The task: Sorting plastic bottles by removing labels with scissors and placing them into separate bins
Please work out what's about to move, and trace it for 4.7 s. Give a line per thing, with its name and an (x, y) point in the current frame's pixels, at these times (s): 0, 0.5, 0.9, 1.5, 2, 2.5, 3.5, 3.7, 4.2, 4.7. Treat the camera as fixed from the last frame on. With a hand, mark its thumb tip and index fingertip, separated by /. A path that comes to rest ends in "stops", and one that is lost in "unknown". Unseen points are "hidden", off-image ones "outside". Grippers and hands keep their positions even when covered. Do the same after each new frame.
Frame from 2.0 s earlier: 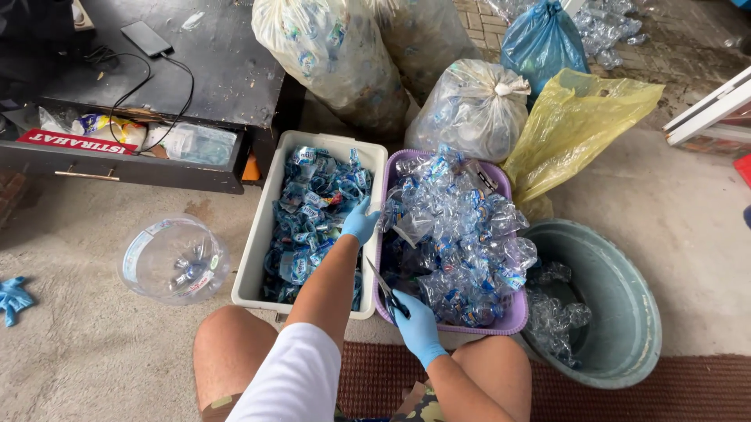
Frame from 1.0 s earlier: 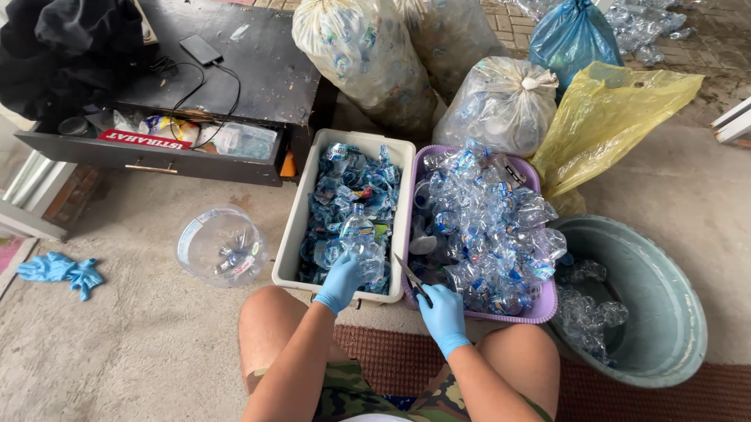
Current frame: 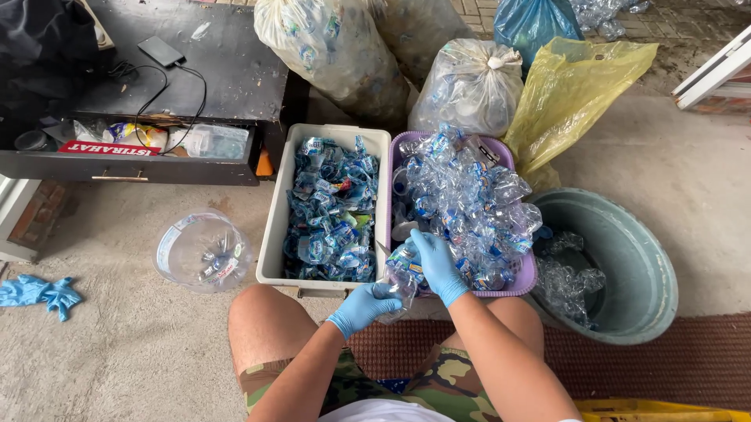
blue-handled scissors: (386, 253) (386, 253) (390, 257) (396, 262) (399, 263) (383, 286) (379, 289) stops
crumpled clear plastic bottle: (401, 279) (396, 266) (391, 282) (370, 282) (356, 270) (353, 263) stops
left hand: (403, 303)/(401, 297) (391, 293)/(388, 291) (362, 262)/(378, 257) (351, 250)/(373, 254) (329, 241)/(366, 250) (321, 246)/(336, 253) (333, 250)/(352, 247) (333, 250)/(352, 245) (337, 252)/(357, 248) (319, 247)/(325, 251)
right hand: (407, 229)/(403, 241) (402, 226)/(400, 237) (385, 226)/(386, 231) (399, 268)/(405, 255) (412, 283)/(411, 264) (391, 288)/(384, 299) (381, 293)/(377, 298) (385, 289)/(378, 292) (384, 288)/(380, 296) (382, 298)/(379, 300)

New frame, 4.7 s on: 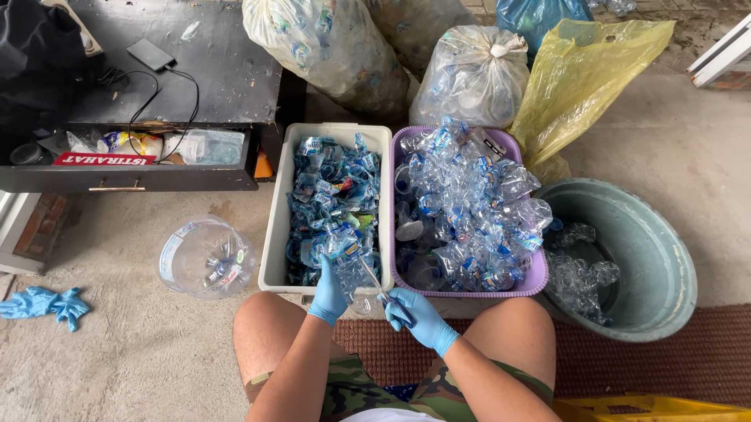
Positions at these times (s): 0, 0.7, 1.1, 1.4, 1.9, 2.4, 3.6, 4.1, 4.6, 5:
blue-handled scissors: (384, 294) (385, 292) (385, 292) (385, 294) (387, 295) (404, 270) hidden hidden hidden (404, 275)
crumpled clear plastic bottle: (353, 270) (358, 271) (358, 271) (358, 272) (362, 277) (356, 271) (379, 260) (397, 271) (396, 268) (450, 238)
left hand: (320, 253)/(327, 254) (334, 254)/(353, 253) (337, 253)/(355, 250) (338, 246)/(348, 248) (341, 239)/(349, 256) (331, 241)/(336, 259) (364, 259)/(362, 267) (347, 254)/(348, 259) (362, 270)/(358, 279) (365, 278)/(358, 285)
right hand: (387, 302)/(383, 305) (387, 295)/(383, 299) (389, 294)/(382, 294) (384, 302)/(379, 291) (377, 303)/(378, 285) (405, 284)/(411, 270) (381, 291)/(395, 250) (415, 278)/(384, 270) (408, 280)/(397, 263) (453, 254)/(455, 235)

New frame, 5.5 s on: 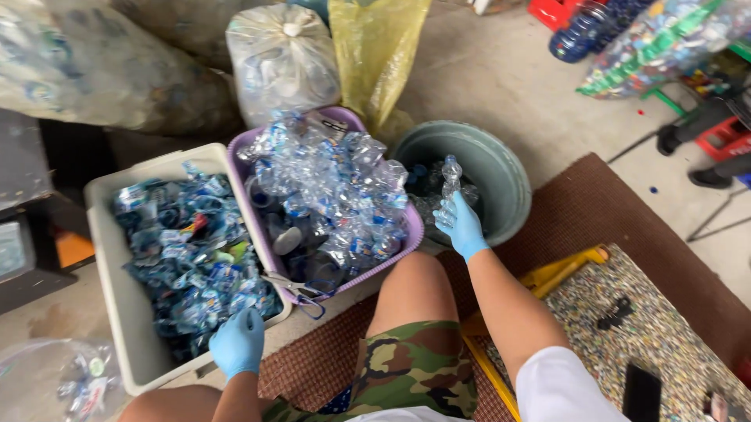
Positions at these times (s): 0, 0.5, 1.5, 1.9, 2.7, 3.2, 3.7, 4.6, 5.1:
blue-handled scissors: (296, 290) (296, 290) (292, 289) (291, 299) (297, 299) (282, 311) stops
crumpled clear plastic bottle: (451, 185) (444, 199) (444, 199) (444, 199) hidden hidden hidden hidden hidden
crumpled clear plastic bottle: hidden hidden hidden hidden (282, 185) (267, 217) (287, 282) (259, 331) (269, 330)
left hand: (247, 316)/(251, 334) (251, 313)/(260, 326) (258, 315)/(256, 316) (251, 282)/(249, 276) (290, 200)/(290, 189) (285, 257)/(286, 239) (242, 298)/(247, 285) (198, 283)/(218, 280) (225, 280)/(217, 306)
right hand: (455, 191)/(442, 198) (482, 202)/(471, 208) (309, 307)/(306, 287) (310, 306)/(302, 294) (308, 295)/(303, 289) (314, 265)/(309, 255) (294, 306)/(285, 293) (273, 341)/(271, 338) (282, 348)/(294, 355)

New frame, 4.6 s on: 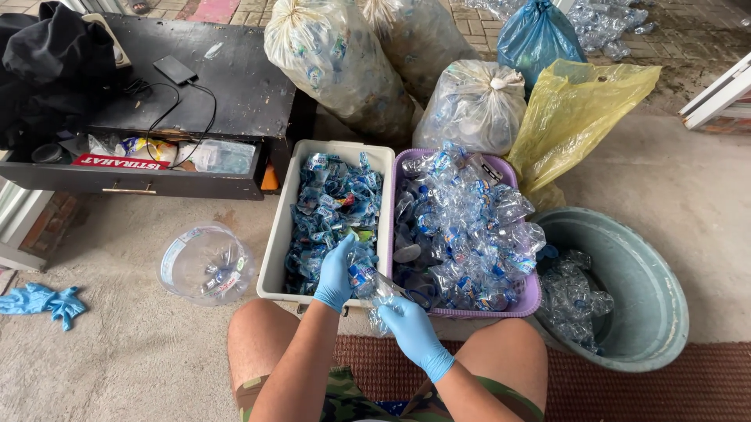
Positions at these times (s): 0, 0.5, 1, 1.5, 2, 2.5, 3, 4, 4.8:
blue-handled scissors: (395, 288) (395, 288) (395, 287) (395, 287) (403, 287) (389, 307) (385, 313) (387, 308) (391, 302)
crumpled clear plastic bottle: (374, 294) (380, 299) (376, 297) (353, 280) (355, 283) (356, 280) (359, 282) (364, 293) (367, 306)
left hand: (352, 234)/(363, 241) (366, 244)/(351, 260) (351, 241)/(379, 242) (330, 258)/(355, 251) (339, 261)/(357, 260) (337, 261)/(342, 260) (343, 262)/(353, 255) (346, 266)/(359, 253) (364, 278)/(371, 263)
right hand: (383, 307)/(380, 305) (384, 318)/(392, 328) (386, 305)/(382, 310) (404, 296)/(406, 285) (415, 305)/(416, 289) (398, 305)/(385, 318) (391, 317)/(379, 323) (391, 316)/(383, 313) (397, 301)/(389, 308)

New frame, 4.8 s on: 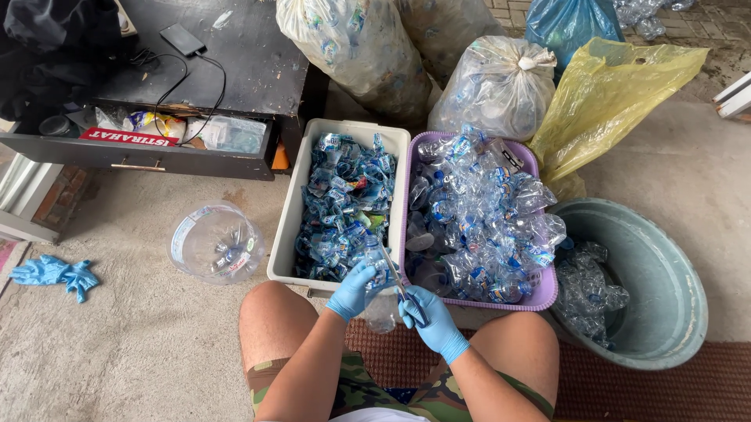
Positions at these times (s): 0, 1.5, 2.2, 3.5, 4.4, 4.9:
blue-handled scissors: (402, 291) hidden hidden (408, 275) (409, 272) (413, 287)
crumpled clear plastic bottle: (378, 293) (396, 261) (408, 245) (626, 306) stops
left hand: (376, 265)/(383, 249) (376, 257)/(383, 253) (379, 274)/(372, 267) (380, 271)/(374, 266) (379, 274)/(374, 268) (437, 232)/(435, 226)
right hand: (410, 289)/(401, 297) (398, 302)/(402, 266) (422, 276)/(423, 260) (654, 310)/(631, 321) (418, 290)/(425, 271) (416, 297)/(421, 290)

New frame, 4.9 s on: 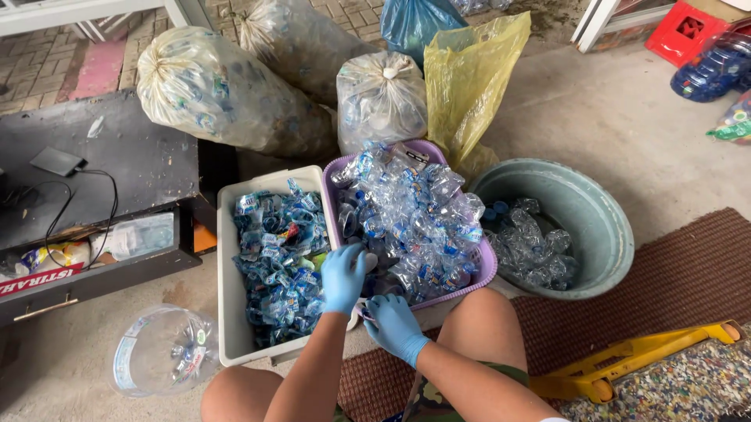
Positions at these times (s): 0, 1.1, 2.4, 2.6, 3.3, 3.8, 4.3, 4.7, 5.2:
blue-handled scissors: (364, 311) (353, 305) (353, 305) (353, 305) (355, 300) (355, 298) (359, 288) (349, 325) (343, 335)
crumpled clear plastic bottle: hidden (376, 275) (326, 310) (327, 309) (338, 321) (330, 316) (327, 320) stops
left hand: (361, 252)/(359, 246) (366, 296)/(366, 297) (295, 274)/(295, 294) (301, 275)/(298, 296) (313, 298)/(326, 286) (305, 295)/(313, 289) (290, 296)/(298, 298) stops
right hand: (368, 320)/(370, 311) (370, 288)/(371, 274) (336, 331)/(331, 320) (336, 331)/(337, 334) (334, 325)/(333, 319) (378, 305)/(375, 296) (376, 311)/(370, 286) (357, 327)/(352, 338) (352, 336)/(347, 352)

